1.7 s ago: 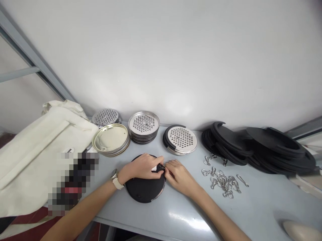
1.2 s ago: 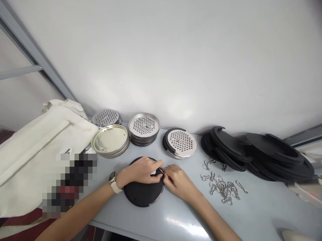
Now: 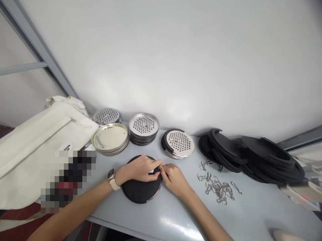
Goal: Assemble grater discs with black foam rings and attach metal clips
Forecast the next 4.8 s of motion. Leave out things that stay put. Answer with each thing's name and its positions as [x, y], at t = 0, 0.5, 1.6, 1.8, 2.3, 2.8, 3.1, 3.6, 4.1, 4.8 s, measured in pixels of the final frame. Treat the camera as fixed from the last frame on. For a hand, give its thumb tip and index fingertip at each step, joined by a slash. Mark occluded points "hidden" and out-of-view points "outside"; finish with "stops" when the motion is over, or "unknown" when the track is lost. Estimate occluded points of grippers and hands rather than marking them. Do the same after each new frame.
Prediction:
left hand: [156, 172]/[157, 168] [157, 172]/[156, 168] [158, 173]/[156, 167] [158, 172]/[157, 166] [158, 172]/[157, 166] [158, 172]/[158, 167] [158, 172]/[159, 167] [158, 172]/[159, 167] [158, 172]/[159, 167] [159, 165]/[155, 166]
right hand: [161, 166]/[163, 177] [162, 169]/[163, 177] [163, 173]/[167, 181] stops

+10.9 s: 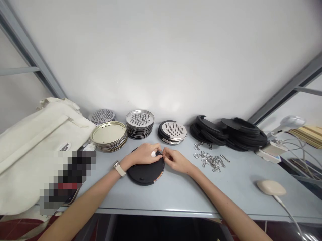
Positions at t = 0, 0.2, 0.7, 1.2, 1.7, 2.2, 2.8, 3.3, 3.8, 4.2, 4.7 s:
left hand: [161, 156]/[160, 152] [161, 156]/[160, 153] [161, 156]/[160, 153] [160, 156]/[160, 152] [161, 156]/[160, 153] [162, 158]/[160, 154] [161, 158]/[159, 155] [160, 159]/[157, 157] [160, 159]/[156, 158] [160, 160]/[157, 157] [160, 159]/[159, 156]

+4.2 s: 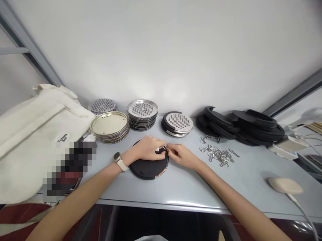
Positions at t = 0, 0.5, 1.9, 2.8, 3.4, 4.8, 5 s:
right hand: [169, 151]/[174, 156] [167, 150]/[171, 155] [166, 148]/[164, 153] [166, 147]/[166, 154] [167, 149]/[173, 155] stops

